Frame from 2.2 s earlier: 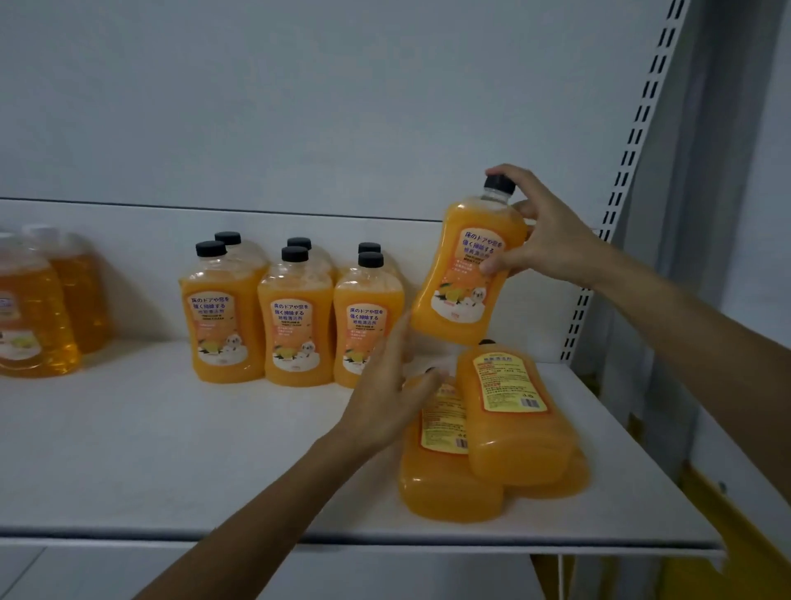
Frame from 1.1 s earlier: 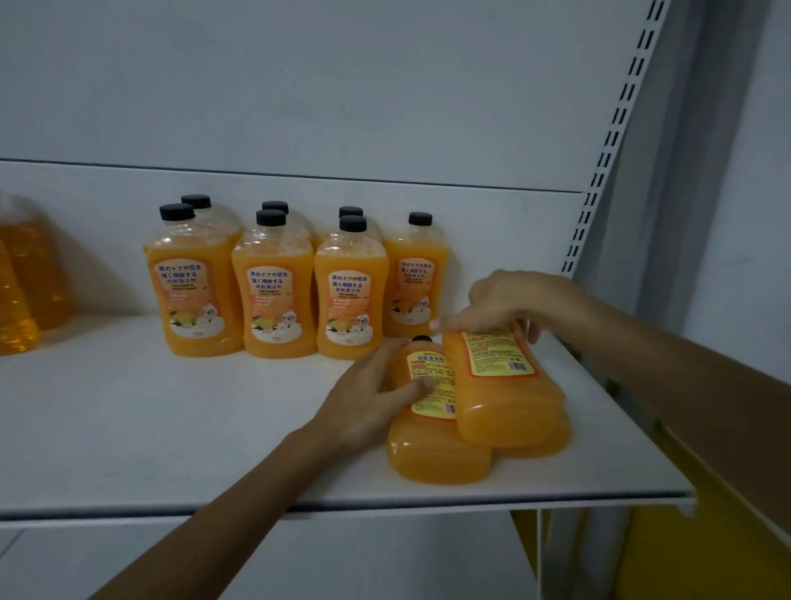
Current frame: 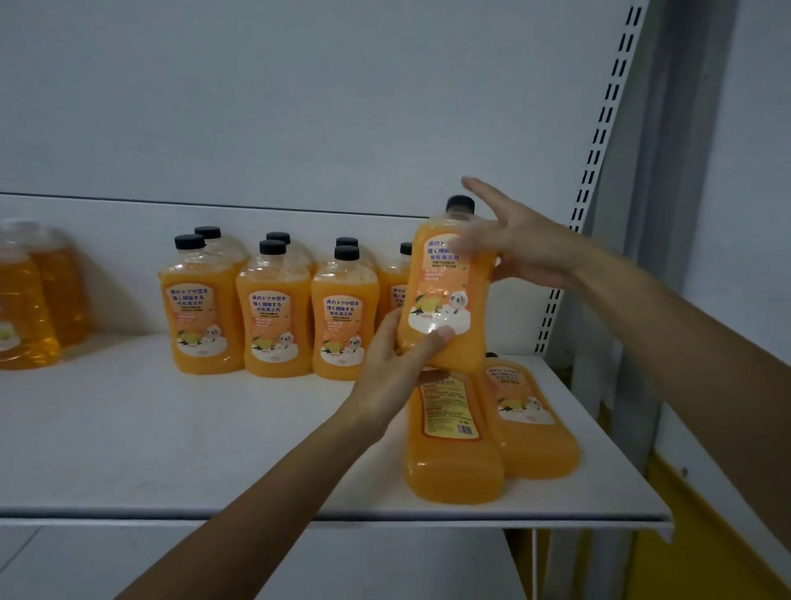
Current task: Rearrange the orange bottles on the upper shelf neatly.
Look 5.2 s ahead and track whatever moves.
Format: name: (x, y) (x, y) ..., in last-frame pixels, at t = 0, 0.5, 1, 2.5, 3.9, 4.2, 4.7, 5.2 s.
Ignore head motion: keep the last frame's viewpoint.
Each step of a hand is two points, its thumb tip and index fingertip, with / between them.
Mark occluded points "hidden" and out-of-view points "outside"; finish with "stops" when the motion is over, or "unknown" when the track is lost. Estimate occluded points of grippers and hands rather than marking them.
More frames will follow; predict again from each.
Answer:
wide orange bottle with black cap: (447, 291) (431, 282) (409, 305) (412, 321) stops
wide orange bottle with black cap: (451, 430) (451, 430) (451, 430) (458, 350) (511, 301) (491, 295) (465, 311) (467, 297)
wide orange bottle with black cap: (525, 414) (525, 414) (525, 414) (525, 414) (525, 414) (525, 414) (525, 414) (540, 422)
left hand: (446, 324)/(426, 298) (443, 385)/(391, 325) (452, 401)/(431, 368) (484, 374)/(442, 301) (460, 432)/(445, 393) (459, 435)/(444, 401) (460, 436)/(445, 401) (497, 414)/(476, 388)
right hand: (442, 254)/(447, 195) (433, 269)/(438, 186) (409, 304)/(406, 230) (433, 304)/(438, 301) (507, 291)/(530, 227) (488, 295)/(511, 234) (459, 313)/(469, 262) (492, 355)/(518, 338)

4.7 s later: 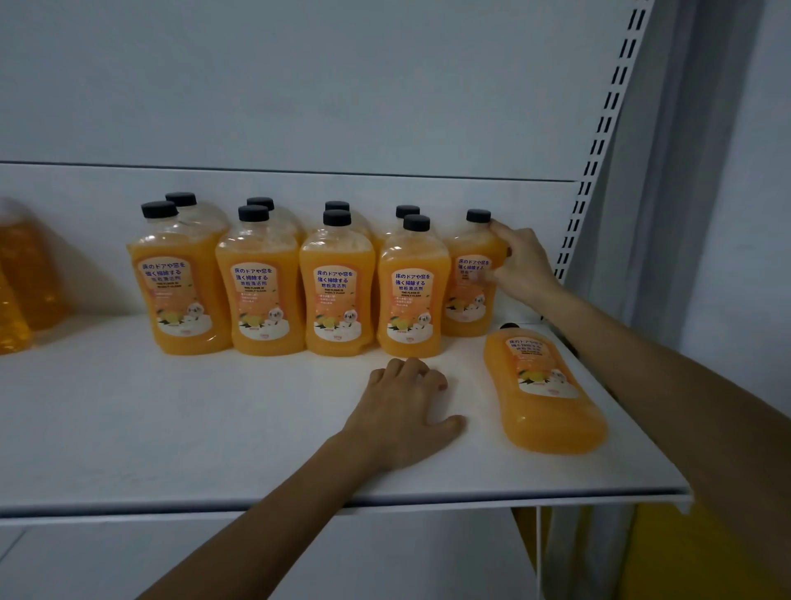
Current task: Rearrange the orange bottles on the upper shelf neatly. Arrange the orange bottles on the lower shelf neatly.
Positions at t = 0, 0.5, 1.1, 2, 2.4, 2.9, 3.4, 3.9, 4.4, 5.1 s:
wide orange bottle with black cap: (544, 390) (542, 389) (542, 345) (489, 299) (462, 321) hidden hidden hidden hidden hidden
left hand: (466, 412)/(448, 375) (506, 389)/(482, 361) (524, 394)/(485, 309) (461, 413)/(443, 385) (149, 452)/(152, 397) outside outside outside outside outside
right hand: (462, 282)/(471, 226) (497, 325)/(524, 306) (521, 327)/(546, 262) (486, 313)/(505, 239) (221, 301)/(215, 227) outside outside outside outside outside

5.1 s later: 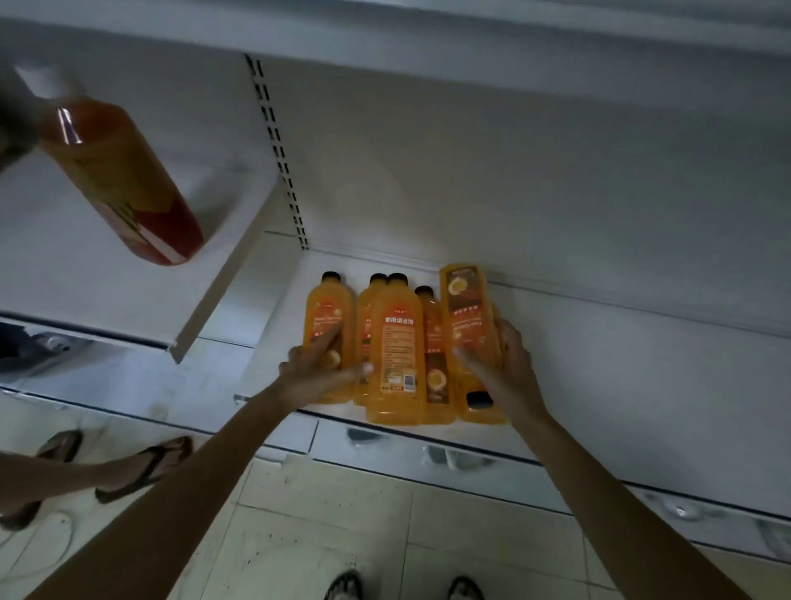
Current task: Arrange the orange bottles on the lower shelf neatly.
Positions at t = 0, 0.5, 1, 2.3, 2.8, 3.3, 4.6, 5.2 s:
slim orange bottle with black cap: (397, 353) (462, 352) (548, 355) (347, 269) (324, 222) (335, 201) stops
slim orange bottle with black cap: (470, 332) (520, 334) (607, 340) (579, 328) stops
slim orange bottle with black cap: (329, 334) (385, 334) (460, 338) (449, 364) (449, 364) (452, 346) (332, 283) (318, 240)
slim orange bottle with black cap: (368, 332) (424, 336) (494, 336) stops
slim orange bottle with black cap: (435, 355) (494, 364) (542, 343) stops
slim orange bottle with black cap: (487, 409) (534, 412) (625, 420) stops
left hand: (379, 364)/(343, 317) (444, 374)/(395, 326) (499, 374)/(460, 329) (332, 387)/(325, 341) (326, 390)/(324, 341) (352, 370)/(343, 345) (318, 370)/(305, 336) (311, 377)/(303, 339)
right hand: (448, 343)/(481, 314) (508, 353)/(538, 319) (581, 350)/(605, 315) (346, 289)/(365, 242) (323, 232)/(351, 189) (449, 303)/(470, 304) (343, 292)/(355, 236) (319, 245)/(345, 203)

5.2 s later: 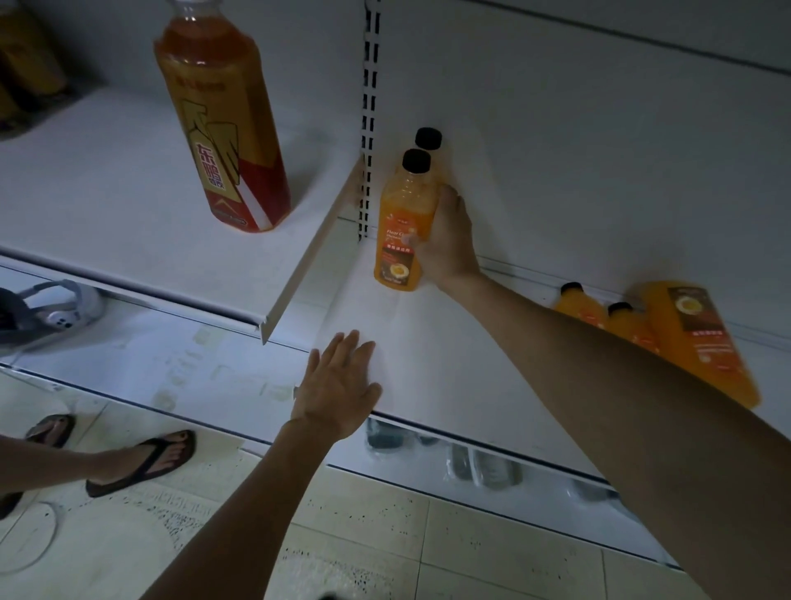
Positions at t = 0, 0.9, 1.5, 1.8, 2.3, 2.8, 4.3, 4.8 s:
slim orange bottle with black cap: (700, 343) (700, 343) (700, 343) (700, 343) (700, 343) (700, 343) (611, 397) (545, 332)
slim orange bottle with black cap: (581, 308) (589, 400) (567, 389) (516, 363) (489, 237) (472, 216) (501, 198) (501, 198)
left hand: (380, 375)/(369, 333) (536, 403)/(502, 378) (526, 382)/(489, 336) (506, 366)/(463, 327) (439, 403)/(433, 355) (442, 407)/(431, 359) (601, 431)/(618, 323) (556, 381)/(499, 344)
right hand: (402, 229)/(434, 187) (507, 352)/(549, 315) (496, 362)/(502, 290) (465, 358)/(474, 276) (464, 249)/(487, 190) (451, 212)/(484, 169) (608, 438)/(585, 350) (582, 340)/(593, 299)

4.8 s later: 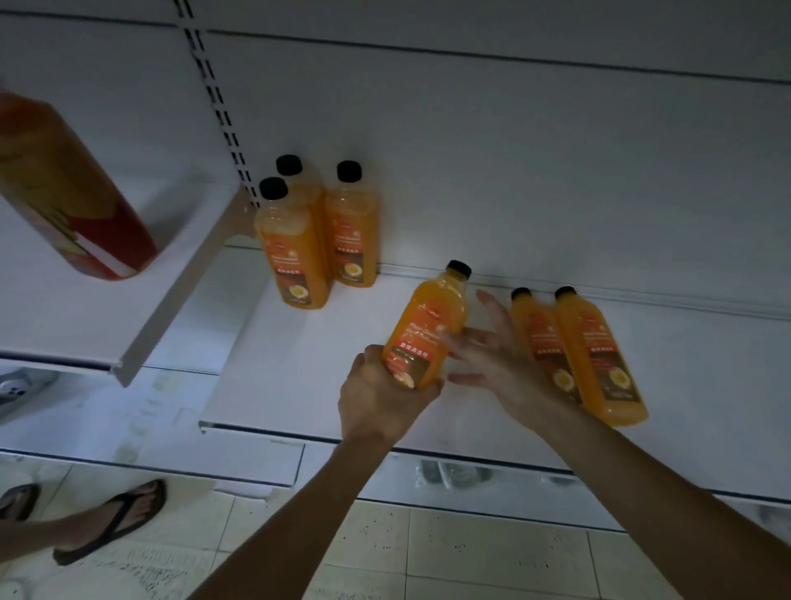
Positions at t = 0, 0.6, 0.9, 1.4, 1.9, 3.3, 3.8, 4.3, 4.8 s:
slim orange bottle with black cap: (426, 329) (376, 279) (342, 253) stops
slim orange bottle with black cap: (544, 346) (544, 346) (544, 346) (544, 346) (539, 366) (403, 283) (389, 233) (408, 225) (408, 225)
slim orange bottle with black cap: (599, 358) (599, 358) (599, 358) (599, 358) (599, 358) (599, 358) (599, 358) (594, 359) (551, 395)
left hand: (441, 374)/(391, 347) (337, 402)/(321, 381) (338, 405)/(323, 383) (345, 402)/(330, 366) (422, 398)/(402, 363) (381, 405)/(364, 354) (382, 402)/(365, 353) (387, 396)/(367, 345) (554, 432)/(509, 380)
right hand: (437, 332)/(468, 290) (360, 294)/(386, 233) (333, 266)/(355, 207) (322, 262)/(373, 206) (506, 335)/(525, 296) (402, 285)/(424, 227) (389, 229)/(419, 187) (554, 303)/(576, 277) (520, 358)/(556, 330)

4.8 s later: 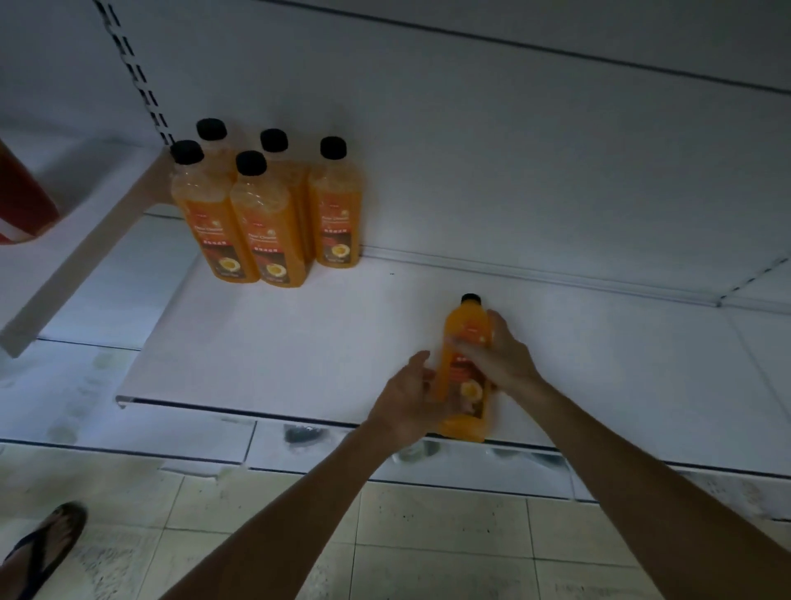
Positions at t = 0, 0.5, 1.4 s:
slim orange bottle with black cap: (466, 369) (411, 335) (283, 228)
left hand: (469, 403)/(437, 356) (424, 386)/(391, 302) (296, 399)/(294, 399)
right hand: (446, 335)/(486, 309) (406, 323)/(437, 275) (312, 248)/(346, 199)

